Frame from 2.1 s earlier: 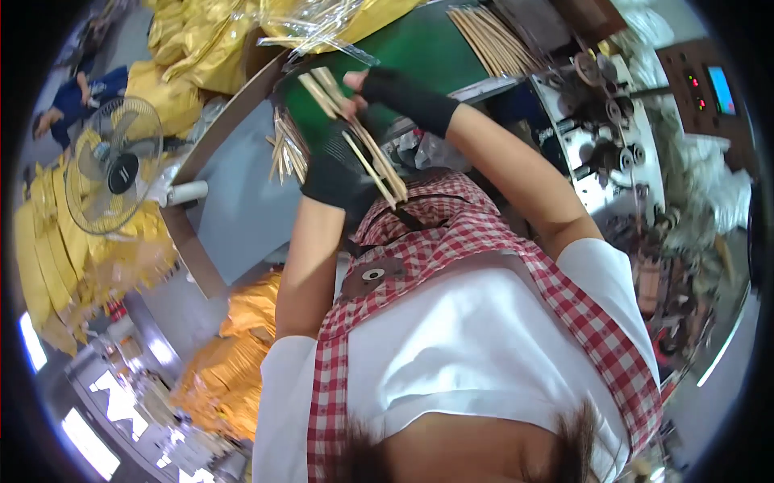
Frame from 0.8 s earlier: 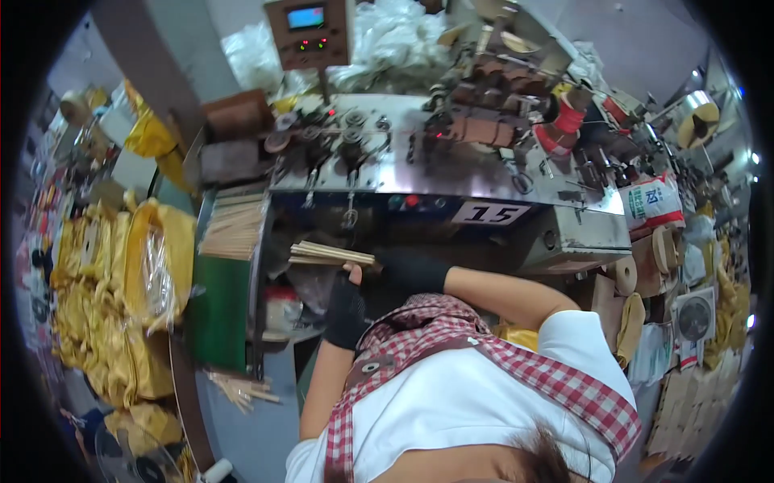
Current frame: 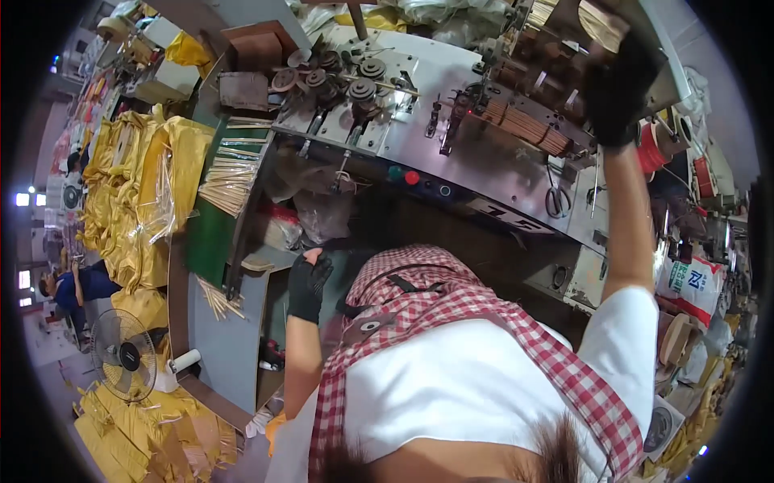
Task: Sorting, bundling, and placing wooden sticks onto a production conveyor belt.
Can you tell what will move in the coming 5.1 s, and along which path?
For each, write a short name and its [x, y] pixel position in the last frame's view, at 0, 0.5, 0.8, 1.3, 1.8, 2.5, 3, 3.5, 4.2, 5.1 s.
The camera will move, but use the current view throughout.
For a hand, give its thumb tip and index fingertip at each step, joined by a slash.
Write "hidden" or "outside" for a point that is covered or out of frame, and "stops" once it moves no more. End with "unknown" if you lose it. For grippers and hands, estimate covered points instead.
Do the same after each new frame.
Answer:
loop of pale string: [343, 181] [343, 181] [343, 181] [392, 348] [440, 481] [399, 406] [313, 335] [171, 323] [139, 226] [161, 265]
single pair of wooden sticks: hidden hidden hidden hidden hidden hidden hidden hidden [240, 162] [158, 223]
left hand: [313, 253]/[319, 248] [337, 176]/[346, 175] [350, 181]/[352, 182] [433, 299]/[429, 295] [452, 412]/[458, 405] [402, 394]/[402, 385] [265, 334]/[276, 328] [110, 350]/[107, 353] [112, 293]/[124, 270] [159, 226]/[169, 227]
right hand: [593, 57]/[601, 40] [467, 322]/[477, 315] [413, 367]/[421, 367] [430, 379]/[447, 376] outside [451, 417]/[459, 407] [389, 334]/[395, 328] [260, 280]/[261, 276] [254, 174]/[261, 169] [186, 248]/[186, 244]

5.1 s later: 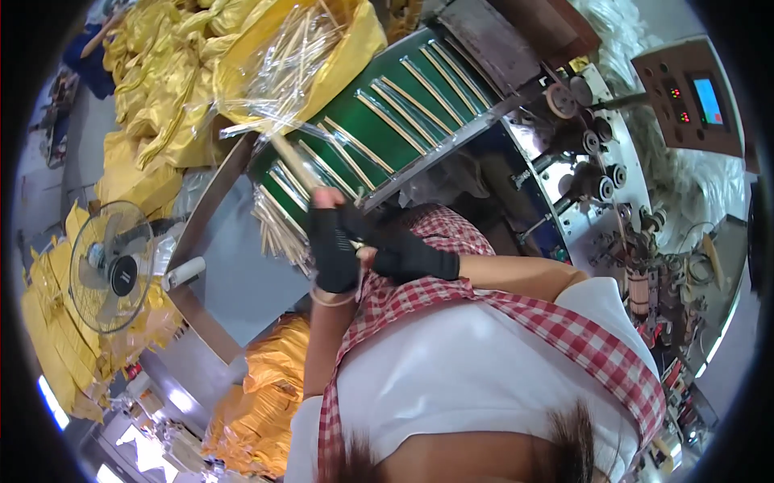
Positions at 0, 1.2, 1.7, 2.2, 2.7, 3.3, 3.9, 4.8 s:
loop of pale string: [336, 298] [317, 167] [334, 154] [386, 238] [423, 245] [447, 355] [449, 457] [412, 478]
single pair of wooden sticks: [304, 175] [531, 205] [744, 303] hidden hidden hidden hidden hidden
left hand: [321, 197]/[340, 206] [301, 140]/[301, 123] [322, 91]/[314, 74] [417, 171]/[411, 153] [356, 222]/[349, 199] [431, 328]/[447, 312] [489, 432]/[498, 431] outside
right hand: [363, 257]/[351, 238] [608, 166]/[594, 171] unknown

